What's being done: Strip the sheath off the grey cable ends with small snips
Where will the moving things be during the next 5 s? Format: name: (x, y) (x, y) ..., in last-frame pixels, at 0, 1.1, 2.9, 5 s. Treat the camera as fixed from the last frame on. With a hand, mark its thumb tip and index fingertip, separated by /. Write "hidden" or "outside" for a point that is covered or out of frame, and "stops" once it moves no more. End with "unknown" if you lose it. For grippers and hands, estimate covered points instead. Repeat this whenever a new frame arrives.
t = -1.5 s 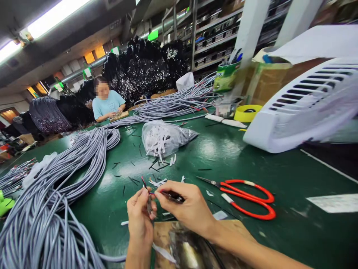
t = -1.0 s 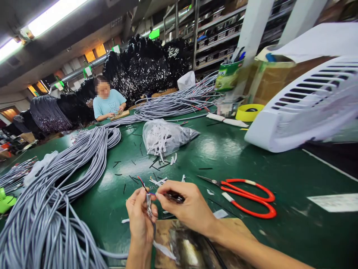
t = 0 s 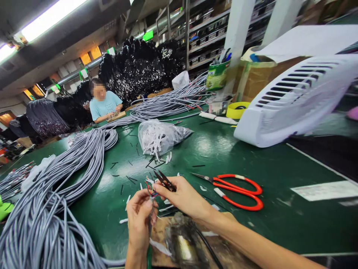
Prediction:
red-handled scissors: (232, 190) (187, 216) (220, 186) (220, 186)
small black snips: (165, 181) hidden (179, 186) (179, 186)
grey cable: (152, 200) (144, 207) hidden hidden
left hand: (152, 197)/(152, 192) (148, 207)/(160, 223) outside unknown
right hand: (151, 184)/(161, 197) (168, 206)/(179, 210) (181, 199)/(181, 208) (165, 191)/(166, 197)

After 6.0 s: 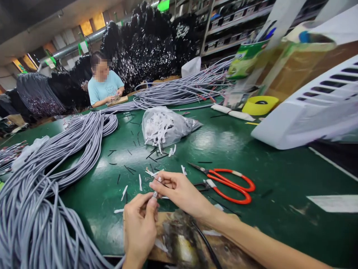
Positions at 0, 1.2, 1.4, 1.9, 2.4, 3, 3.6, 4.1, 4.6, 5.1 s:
grey cable: (155, 195) (146, 189) (144, 190) (148, 194) (143, 190) (142, 188) (146, 190) (138, 189) (138, 187) (142, 189)
thin black tubing: hidden (216, 217) (225, 224) (219, 220) (215, 219) hidden hidden (221, 222) hidden hidden
left hand: (155, 196)/(161, 196) (145, 191)/(148, 190) (147, 193)/(149, 192) (148, 197)/(151, 192) (144, 193)/(148, 190) (140, 190)/(147, 197) (146, 191)/(152, 199) (138, 189)/(142, 192) (141, 188)/(145, 192) (144, 188)/(148, 193)
right hand: (146, 181)/(155, 187) (158, 211)/(156, 222) (157, 189)/(155, 198) (154, 192)/(155, 204) (154, 203)/(154, 215) (154, 184)/(154, 194) (153, 189)/(153, 200) (144, 188)/(142, 188) (161, 169)/(158, 177) (154, 185)/(156, 199)

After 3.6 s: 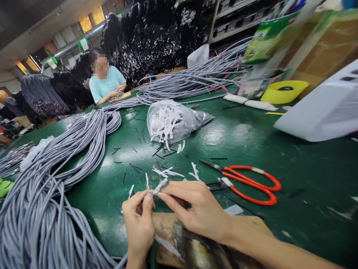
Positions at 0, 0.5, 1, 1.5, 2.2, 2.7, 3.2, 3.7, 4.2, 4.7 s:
grey cable: (155, 191) (146, 190) (145, 189) (150, 190) (150, 190) (152, 193) (165, 198) (160, 198) (152, 192) (161, 197)
thin black tubing: hidden (246, 230) hidden hidden hidden hidden hidden hidden hidden (257, 231)
left hand: (154, 192)/(161, 201) (146, 190)/(150, 193) (149, 190)/(154, 193) (152, 189)/(157, 194) (154, 191)/(160, 198) (160, 193)/(160, 202) (169, 196)/(177, 200) (158, 188)/(160, 200) (159, 193)/(157, 195) (161, 199)/(164, 200)
right hand: (162, 190)/(163, 203) (152, 189)/(150, 189) (171, 168)/(168, 177) (163, 186)/(166, 201) (169, 168)/(170, 183) (160, 188)/(162, 197) (166, 179)/(160, 183) (166, 181)/(166, 188) (169, 189)/(169, 204) (166, 195)/(172, 216)

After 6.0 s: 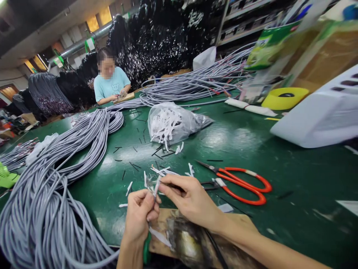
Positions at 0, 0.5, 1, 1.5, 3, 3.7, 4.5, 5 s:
grey cable: (156, 191) (154, 197) (151, 197) (151, 191) (152, 191) (152, 190) (152, 195) (121, 187)
thin black tubing: hidden hidden hidden hidden (212, 202) (225, 217) stops
left hand: (157, 192)/(160, 204) (157, 190)/(160, 190) (154, 185)/(154, 191) (154, 189)/(159, 200) (151, 193)/(154, 192) (151, 191)/(148, 182) (156, 185)/(154, 193) (124, 179)/(123, 178)
right hand: (157, 186)/(158, 194) (161, 173)/(162, 183) (152, 191)/(152, 203) (160, 186)/(153, 192) (159, 182)/(163, 192) (158, 182)/(159, 192) (154, 195)/(144, 195) (154, 192)/(150, 200)

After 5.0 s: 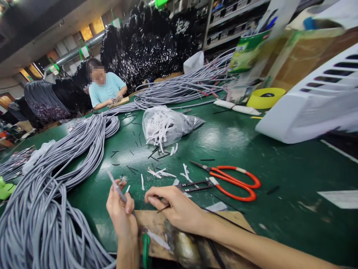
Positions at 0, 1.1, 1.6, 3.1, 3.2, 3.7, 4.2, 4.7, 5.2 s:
small black snips: (195, 186) (195, 186) (195, 186) (195, 186) (195, 186) (195, 186) (180, 181) (171, 186) (159, 192)
grey cable: (119, 191) (152, 188) (160, 192) (167, 202) (151, 194) (142, 187) (145, 191) (143, 195) (148, 195)
thin black tubing: (218, 215) (230, 203) (228, 200) hidden hidden (236, 222) (220, 220) stops
left hand: (122, 184)/(121, 182) (147, 189)/(157, 195) (156, 195)/(167, 191) (163, 202)/(174, 203) (153, 196)/(163, 198) (142, 189)/(143, 184) (149, 190)/(153, 191) (149, 191)/(154, 194) (153, 195)/(154, 193)
right hand: (152, 195)/(148, 203) (159, 179)/(155, 184) (161, 185)/(183, 200) (168, 178)/(172, 190) (166, 183)/(172, 192) (159, 207)/(161, 216) (197, 183)/(178, 181) (156, 186)/(157, 191) (154, 186)/(151, 194)

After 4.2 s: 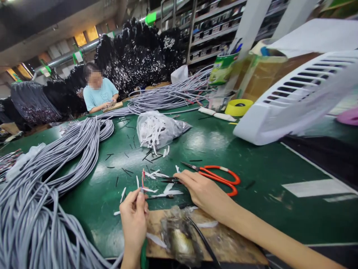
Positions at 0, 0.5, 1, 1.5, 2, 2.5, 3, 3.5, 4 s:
red-handled scissors: (215, 178) (215, 178) (215, 178) (215, 178) (215, 178) (215, 178) (215, 178) (192, 197) (178, 205)
small black snips: (172, 180) (164, 185) (154, 190) (157, 189) (160, 186) (160, 191) (187, 204) hidden hidden
grey cable: (141, 191) (139, 195) (144, 195) (141, 193) (143, 190) (136, 199) (142, 194) (143, 198) (148, 201)
left hand: (145, 190)/(148, 191) (146, 190)/(149, 194) (148, 195)/(149, 193) (139, 186)/(146, 190) (143, 186)/(144, 187) (134, 186)/(133, 188) (147, 193)/(143, 187) (144, 199)/(149, 195) (148, 200)/(157, 201)
right hand: (187, 181)/(171, 180) (151, 186)/(152, 191) (150, 186)/(147, 194) (143, 188)/(156, 199) (144, 183)/(146, 191) (143, 188)/(146, 196) (187, 179)/(178, 171) (179, 190)/(187, 191) (162, 201)/(167, 201)

